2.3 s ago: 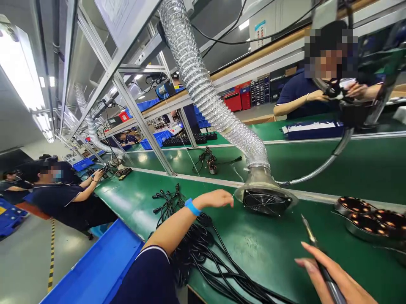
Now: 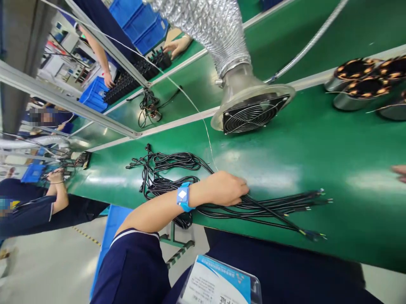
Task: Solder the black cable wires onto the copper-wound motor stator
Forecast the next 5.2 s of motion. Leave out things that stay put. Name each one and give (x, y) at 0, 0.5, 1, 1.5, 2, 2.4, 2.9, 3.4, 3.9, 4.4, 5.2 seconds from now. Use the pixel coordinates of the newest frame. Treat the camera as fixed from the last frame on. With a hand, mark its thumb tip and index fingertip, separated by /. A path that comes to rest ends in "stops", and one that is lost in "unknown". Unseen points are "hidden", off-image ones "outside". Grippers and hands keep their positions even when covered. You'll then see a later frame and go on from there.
soldering iron: hidden hidden (398, 193) (396, 191) (373, 167) (360, 154) (303, 175) (309, 171) (309, 172) (310, 173) (359, 170)
copper-wound motor stator: (353, 95) (353, 95) (353, 95) (353, 95) (353, 95) (330, 150) (280, 172) (286, 171) (285, 171) (287, 168) (288, 160)
black power cable: (254, 203) (258, 208) (277, 189) (308, 186) (290, 205) (263, 199) hidden hidden hidden hidden (279, 169)
thin silver solder wire: (208, 139) (189, 155) (191, 153) (208, 152) (195, 144) (193, 146) (191, 148) (198, 140) (201, 143) (202, 146) (206, 143)
left hand: (239, 198)/(239, 192) (247, 210)/(241, 207) (260, 196)/(251, 197) (299, 190)/(295, 193) (298, 210)/(291, 205) (258, 160)/(259, 165) (266, 171)/(263, 180) (274, 178)/(264, 178) (276, 164)/(270, 170) (283, 185)/(283, 190) (278, 173)/(271, 172)

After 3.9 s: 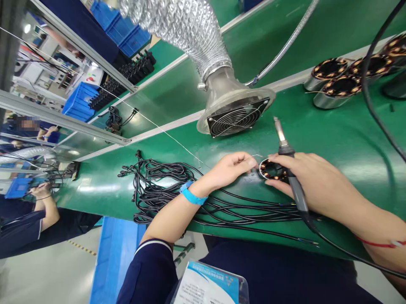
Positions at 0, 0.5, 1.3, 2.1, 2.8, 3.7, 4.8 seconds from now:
soldering iron: (292, 172) (293, 173) (334, 173) (320, 172) (310, 177) (319, 195) (308, 192)
copper-wound motor stator: (272, 171) (274, 168) (274, 160) stops
black power cable: hidden hidden (263, 173) (255, 186) (251, 182) (236, 163) (238, 162)
thin silver solder wire: (187, 149) (190, 152) (191, 149) (193, 156) (183, 162) (183, 158) (185, 157)
left hand: (261, 166)/(256, 172) (269, 187)/(270, 191) (262, 177)/(256, 175) (261, 168)/(261, 179) (267, 178)/(253, 179) (245, 160)/(239, 165) (245, 159)/(240, 164)
right hand: (266, 180)/(266, 161) (269, 177)/(267, 157) (287, 169)/(297, 145) (278, 168)/(284, 146) (272, 174)/(282, 152) (294, 194)/(292, 181) (281, 188)/(286, 181)

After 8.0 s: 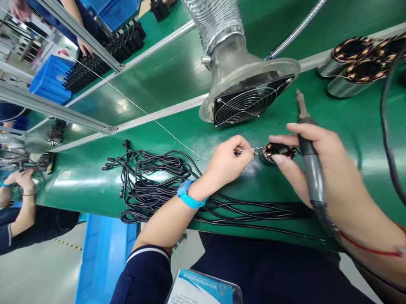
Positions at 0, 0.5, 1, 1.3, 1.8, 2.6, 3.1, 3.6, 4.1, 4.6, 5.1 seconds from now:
soldering iron: (311, 160) (295, 155) (307, 161) (370, 184) (359, 183) (343, 182) (322, 172) (315, 172) (312, 168) (319, 177) hidden
black power cable: (243, 152) (246, 153) (247, 158) (249, 162) (252, 162) (251, 163) (250, 162) (256, 167) (245, 161) stops
thin silver solder wire: (184, 145) (183, 148) (182, 149) (187, 153) (191, 159) (192, 159) (189, 156) (198, 147) (189, 148) (189, 148) (191, 151)
left hand: (252, 150)/(247, 155) (249, 152)/(248, 154) (253, 158)/(252, 163) (257, 161)/(256, 166) (259, 160)/(256, 164) (259, 159)/(256, 164) (260, 161)/(257, 165) (270, 166)/(272, 169) (253, 161)/(256, 166) stops
right hand: (274, 156)/(283, 125) (265, 157)/(278, 131) (275, 157)/(288, 129) (330, 178)/(336, 161) unknown

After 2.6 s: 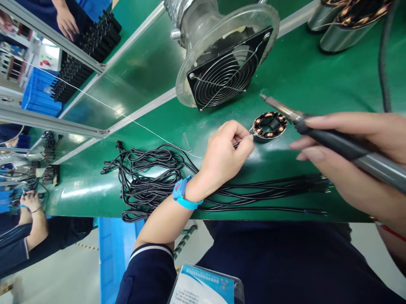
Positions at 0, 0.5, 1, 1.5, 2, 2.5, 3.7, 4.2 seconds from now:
soldering iron: (339, 144) (315, 137) (305, 137) (304, 135) (311, 142) hidden (314, 135) (293, 134)
copper-wound motor stator: (269, 127) (267, 126) (269, 127) (266, 127) (262, 132) stops
thin silver solder wire: (178, 148) (175, 145) (182, 133) (174, 137) (175, 137) (178, 140) (180, 143) (173, 142)
left hand: (249, 137)/(245, 143) (250, 138)/(246, 143) (259, 141)/(261, 144) (242, 140)/(245, 145) (239, 141)/(244, 145) (240, 141)/(243, 145) (240, 140)/(243, 144) (242, 140)/(239, 138)
right hand: (299, 148)/(298, 122) (273, 137)/(276, 103) (265, 140)/(270, 106) (273, 139)/(267, 111) (268, 143)/(271, 106) unknown

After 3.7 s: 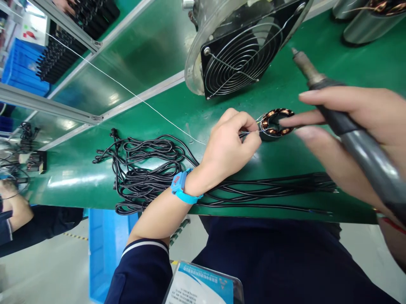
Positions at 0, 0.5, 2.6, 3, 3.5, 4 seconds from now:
soldering iron: (346, 127) (316, 126) outside (390, 40) (353, 118) (304, 133)
copper-wound motor stator: (276, 125) (275, 126) (191, 110) stops
copper-wound motor stator: (374, 24) (374, 24) (374, 24) (351, 51) (284, 134) (278, 133)
black power cable: (246, 134) (249, 131) (189, 128) (187, 123) (190, 128) (190, 128)
thin silver solder wire: (184, 133) (176, 131) (120, 98) (126, 113) (153, 114) (160, 99)
left hand: (250, 133)/(254, 137) (252, 133)/(249, 130) (171, 123)/(177, 126) (173, 126)/(174, 131) (250, 130)/(248, 133) (264, 114)/(262, 125)
right hand: (287, 137)/(291, 96) (273, 132)/(285, 94) (392, 53)/(396, 31) (349, 56)/(345, 43) (308, 126)/(303, 109) (280, 145)/(271, 120)

